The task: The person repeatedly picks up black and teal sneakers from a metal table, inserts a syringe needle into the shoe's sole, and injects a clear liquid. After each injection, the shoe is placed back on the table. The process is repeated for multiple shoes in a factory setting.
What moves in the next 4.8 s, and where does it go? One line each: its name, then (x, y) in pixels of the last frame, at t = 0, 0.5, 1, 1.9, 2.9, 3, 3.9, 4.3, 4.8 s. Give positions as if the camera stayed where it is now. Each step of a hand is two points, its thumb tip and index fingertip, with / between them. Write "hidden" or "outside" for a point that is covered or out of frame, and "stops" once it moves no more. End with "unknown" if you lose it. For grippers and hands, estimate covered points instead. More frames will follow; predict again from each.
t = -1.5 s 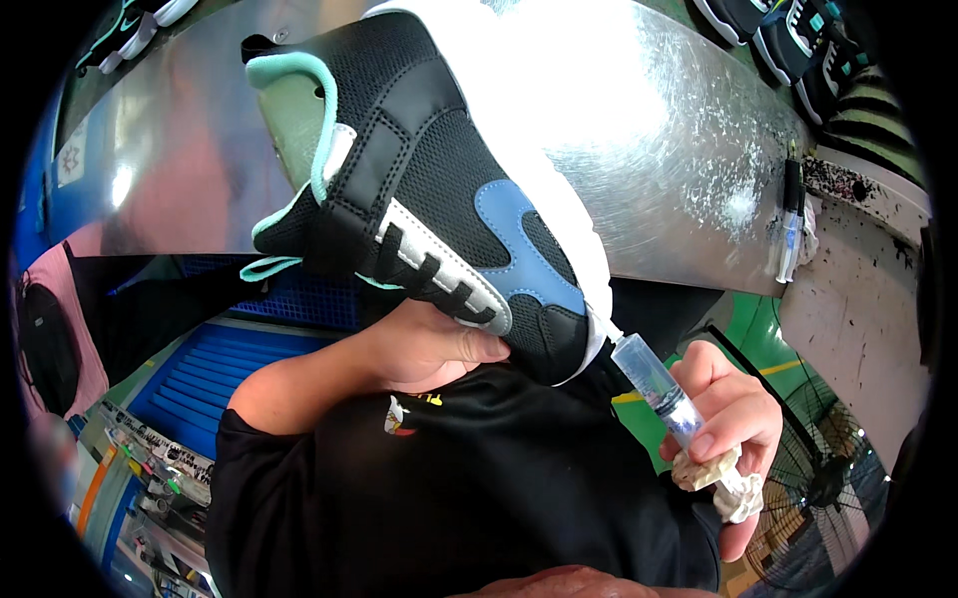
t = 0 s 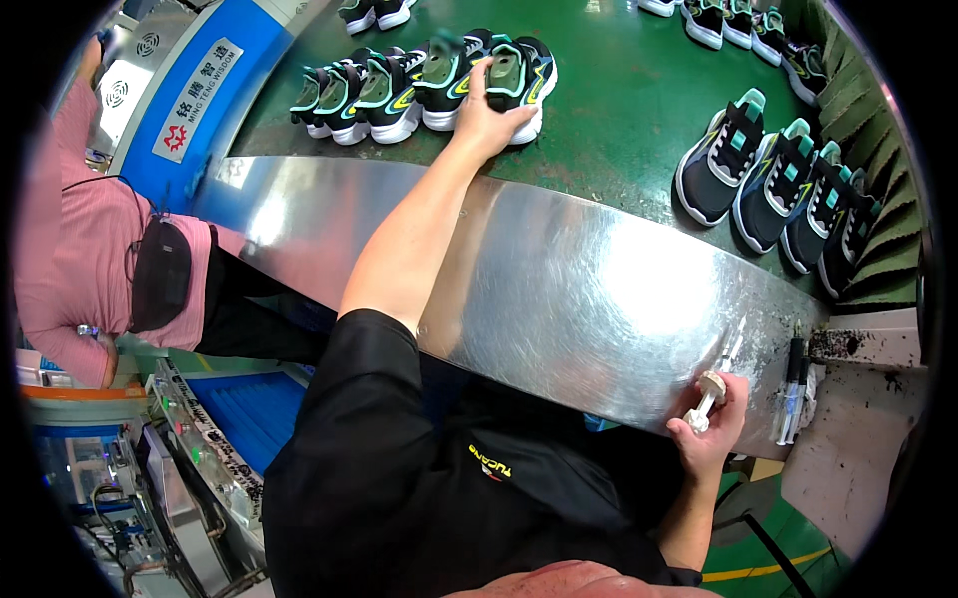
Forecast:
clear syringe with padded plunger: (714, 383) (712, 410) (708, 441) (664, 376) (668, 373) (666, 375) (637, 400) (620, 449) (613, 451)
black and teal sneaker: (516, 85) (534, 248) (553, 261) (524, 321) (528, 308) (529, 307) (534, 298) (535, 305) (510, 303)
left hand: (534, 111)/(489, 60) (492, 340)/(475, 245) (557, 169)/(554, 156) (515, 330)/(561, 236) (512, 276)/(540, 187) (513, 266)/(540, 184) (508, 208)/(545, 177) (503, 189)/(533, 185) (469, 179)/(490, 184)
right hand: (668, 425)/(716, 375) (655, 460)/(712, 406) (672, 499)/(714, 434) (788, 534)/(689, 395) (753, 533)/(689, 386) (748, 531)/(691, 389) (685, 527)/(654, 419) (655, 565)/(628, 465) (632, 559)/(618, 468)

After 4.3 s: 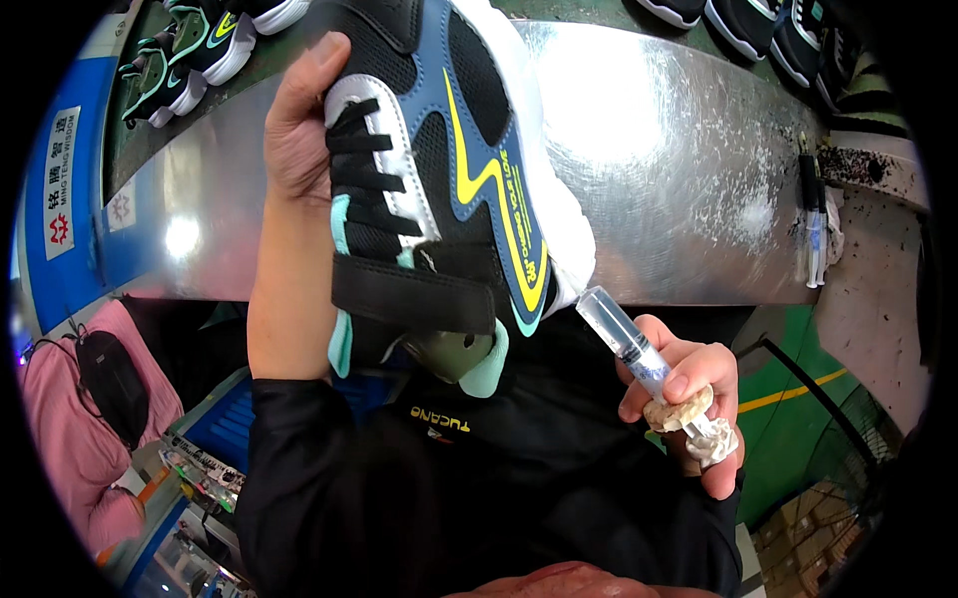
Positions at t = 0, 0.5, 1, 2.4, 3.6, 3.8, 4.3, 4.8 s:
clear syringe with padded plunger: (642, 362) (631, 361) (600, 349) (542, 374) (687, 483) (663, 469) (659, 430) (723, 306)
black and teal sneaker: (442, 187) (430, 196) (393, 222) (409, 277) (518, 266) (525, 254) (526, 206) (379, 275)
left hand: (325, 49)/(368, 23) (293, 68)/(324, 59) (234, 182)/(270, 152) (422, 420)/(461, 339) (594, 345)/(640, 304) (602, 333)/(639, 295) (630, 302)/(670, 269) (395, 400)/(435, 314)
right hand: (724, 509)/(663, 391) (692, 497)/(646, 389) (631, 493)/(612, 382) (574, 530)/(546, 419) outside/(657, 531) (601, 544)/(629, 502) (601, 483)/(627, 458) (649, 368)/(719, 300)

